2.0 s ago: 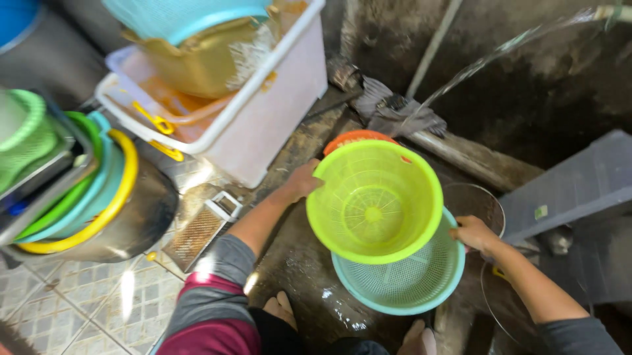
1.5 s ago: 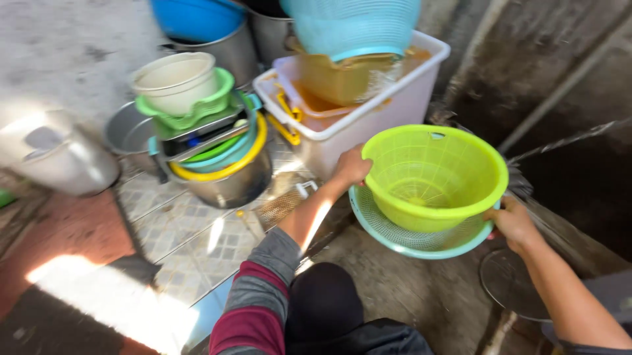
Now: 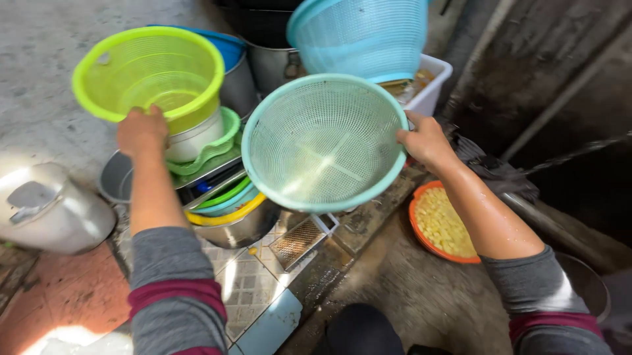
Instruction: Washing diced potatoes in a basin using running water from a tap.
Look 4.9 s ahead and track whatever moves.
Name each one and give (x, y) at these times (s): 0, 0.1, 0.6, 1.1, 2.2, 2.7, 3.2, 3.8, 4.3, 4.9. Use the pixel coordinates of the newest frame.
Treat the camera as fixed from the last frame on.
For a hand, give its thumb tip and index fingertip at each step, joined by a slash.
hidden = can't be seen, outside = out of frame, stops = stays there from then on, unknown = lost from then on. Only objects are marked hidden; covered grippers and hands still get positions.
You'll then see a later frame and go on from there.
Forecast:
lime green plastic colander: (150, 79) (148, 77) (235, 81) hidden hidden hidden hidden hidden hidden hidden
mint green plastic colander: (325, 143) (347, 159) (482, 193) (527, 179) (522, 201) (471, 212) stops
orange plastic basin: (446, 225) (446, 225) (446, 225) (462, 222) (435, 272) (422, 301) (447, 290) stops
diced yellow potatoes: (444, 223) (444, 223) (459, 223) (467, 223) (439, 271) (423, 300) (447, 290) stops
left hand: (155, 106)/(143, 117) (155, 105)/(142, 113) (286, 91)/(276, 93) (459, 258)/(459, 254) (417, 316)/(416, 314) (399, 348)/(398, 347) (478, 295)/(476, 291) (484, 282)/(487, 279) (481, 272)/(483, 271) (498, 283)/(502, 278)
right hand: (403, 136)/(402, 115) (423, 149)/(421, 126) (553, 205)/(557, 190) (576, 211)/(578, 209) (560, 232)/(569, 232) (495, 241)/(501, 240) outside/(498, 336) (508, 260)/(507, 258) (511, 264)/(509, 264) (488, 309)/(499, 298)

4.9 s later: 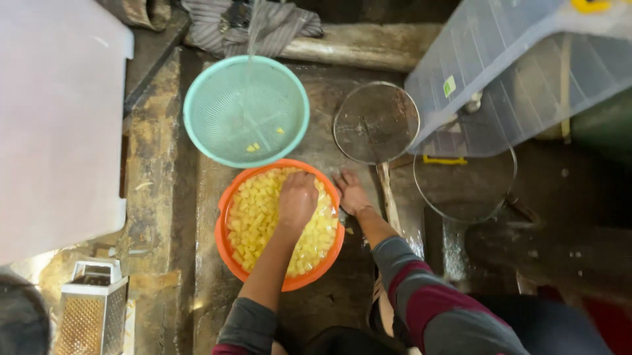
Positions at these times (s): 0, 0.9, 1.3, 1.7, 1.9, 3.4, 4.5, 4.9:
orange plastic basin: (280, 225) (280, 225) (280, 225) (280, 225) (280, 225) (285, 228) (331, 195) (300, 118)
diced yellow potatoes: (281, 222) (281, 222) (281, 222) (281, 222) (281, 222) (288, 226) (331, 193) (288, 111)
left hand: (312, 184)/(312, 174) (314, 191)/(315, 183) (312, 187)/(314, 178) (305, 180)/(308, 176) (296, 180)/(301, 179) (265, 191)/(253, 184) (265, 202)/(265, 209) (239, 145)/(239, 138)
right hand: (337, 186)/(339, 168) (332, 226)/(333, 207) (330, 215)/(330, 208) (328, 180)/(325, 178) (320, 181)/(318, 174) (313, 180)/(317, 180) (374, 141)/(382, 148) (325, 51)/(327, 41)

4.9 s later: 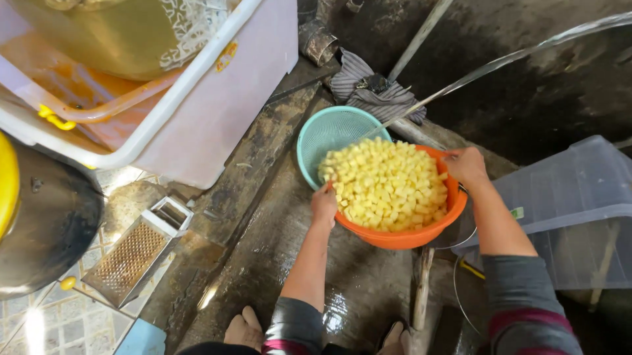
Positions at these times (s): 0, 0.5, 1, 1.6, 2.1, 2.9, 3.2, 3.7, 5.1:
orange plastic basin: (397, 197) (391, 177) (389, 175) (403, 184) (394, 179) (401, 155) (410, 173) (386, 162) (330, 145)
diced yellow potatoes: (387, 185) (360, 159) (352, 158) (346, 158) (341, 159) (362, 165) stops
left hand: (333, 189)/(333, 183) (328, 185)/(334, 180) (331, 178)/(336, 177) (340, 178)/(340, 173) (335, 187)/(336, 185) (337, 166)/(341, 165) (352, 186)/(350, 180) (333, 159)/(325, 143) (318, 96)/(317, 87)
right hand: (444, 161)/(448, 155) (430, 122)/(437, 125) (423, 128)/(427, 119) (374, 195)/(396, 188) (374, 195)/(388, 182) (388, 194)/(398, 184) (400, 217)/(410, 208) (437, 175)/(440, 163) (356, 170)/(361, 164)

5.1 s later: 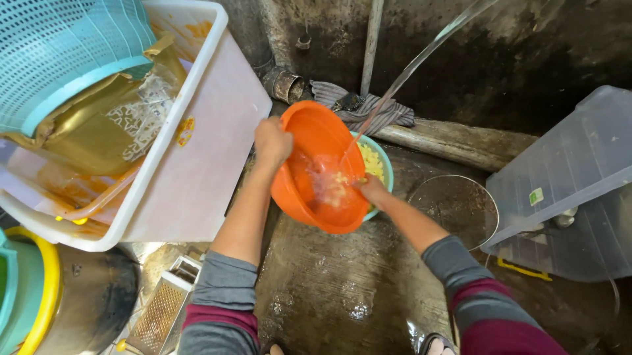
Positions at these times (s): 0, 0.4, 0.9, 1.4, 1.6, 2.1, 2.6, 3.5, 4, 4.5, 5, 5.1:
mint green plastic colander: (365, 176) (365, 176) (365, 176) (365, 176) (365, 176) (365, 176) (365, 176) (365, 176) (335, 170) (345, 188) (351, 190) (351, 190)
orange plastic basin: (320, 168) (303, 149) (298, 134) (296, 118) (291, 119) (282, 129) (292, 150) (399, 139) (419, 123) (399, 118) (444, 121) (441, 125)
diced yellow potatoes: (370, 163) (370, 163) (370, 163) (370, 163) (370, 163) (370, 163) (370, 163) (370, 163) (326, 157) (343, 186) (351, 192) (351, 192)
left hand: (283, 132)/(280, 125) (322, 132)/(322, 121) (276, 129)/(279, 113) (266, 127)/(267, 119) (266, 126)/(265, 116) (259, 133)/(259, 118) (260, 138)/(260, 124) (331, 161)/(334, 161) (370, 208)/(356, 200) (364, 236)/(367, 234) (351, 161)/(351, 161) (348, 158)/(349, 157)
right hand: (351, 183)/(356, 176) (317, 195)/(317, 192) (349, 180)/(348, 171) (337, 191)/(334, 175) (339, 185)/(344, 175) (336, 191)/(334, 179) (335, 157)/(329, 158) (457, 135)/(458, 125) (477, 114)/(478, 97) (433, 106)/(428, 94) (502, 115)/(503, 96) (500, 118)/(501, 99)

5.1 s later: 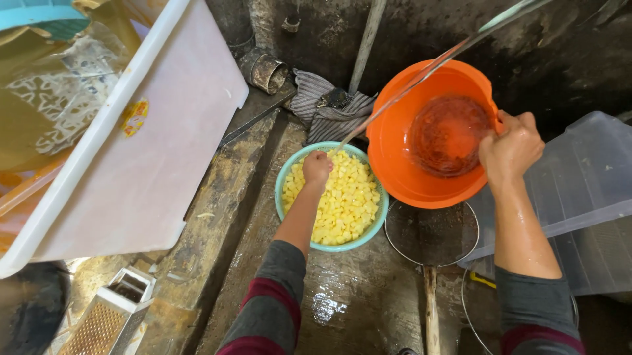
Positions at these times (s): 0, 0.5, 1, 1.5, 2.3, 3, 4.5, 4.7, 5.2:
mint green plastic colander: (332, 196) (332, 196) (332, 196) (332, 196) (332, 196) (335, 200) (343, 307) stops
orange plastic basin: (433, 134) (415, 134) (401, 146) (331, 174) (289, 141) (284, 126) (333, 185) stops
diced yellow potatoes: (332, 198) (332, 198) (332, 198) (332, 198) (332, 198) (334, 199) (345, 307) stops
left hand: (327, 157)/(328, 156) (331, 177)/(331, 174) (318, 174)/(314, 176) (275, 181)/(266, 175) (242, 179)/(227, 133) (240, 169)/(232, 122) (321, 150)/(311, 138) (335, 131)/(343, 127) outside
right hand: (498, 134)/(501, 113) (481, 131)/(483, 110) (465, 133)/(465, 119) (384, 159)/(383, 151) (332, 144)/(328, 140) (333, 251)/(327, 246) (341, 155)/(336, 149) (345, 143)/(340, 137) outside

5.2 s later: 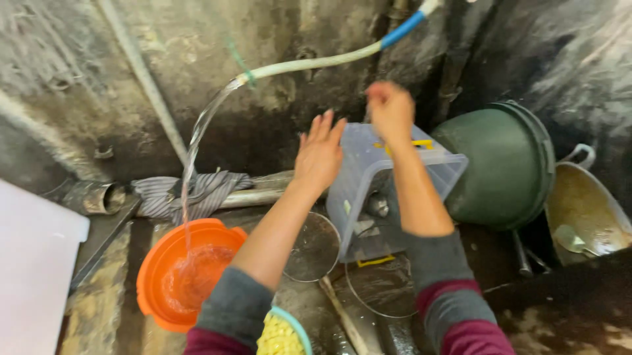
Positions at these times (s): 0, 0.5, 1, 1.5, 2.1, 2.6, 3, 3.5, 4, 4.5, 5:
mint green plastic colander: (276, 339) (276, 339) (276, 339) (276, 339) (276, 339) (276, 339) outside outside (209, 252) (205, 248) (208, 259)
orange plastic basin: (194, 274) (194, 274) (194, 274) (210, 280) (208, 247) (208, 271) (197, 299) stops
diced yellow potatoes: (278, 339) (278, 339) (278, 339) (278, 339) (278, 339) (278, 339) outside outside (202, 255) (200, 250) (202, 262)
left hand: (336, 149)/(342, 121) (378, 132)/(398, 116) (258, 257)/(262, 244) (206, 338)/(201, 331) (170, 313)/(140, 316) (173, 330)/(148, 335) outside outside (123, 258)/(134, 269) (128, 254)/(142, 265) (159, 278)/(160, 281)
right hand: (374, 96)/(370, 92) (465, 30)/(470, 20) (327, 151)/(319, 142) (264, 291)/(256, 289) (244, 211)/(242, 216) (217, 309)/(218, 303) (284, 337)/(288, 303) (316, 331)/(321, 326) (264, 207)/(270, 203) (261, 209)/(269, 206) (252, 223)/(261, 219)

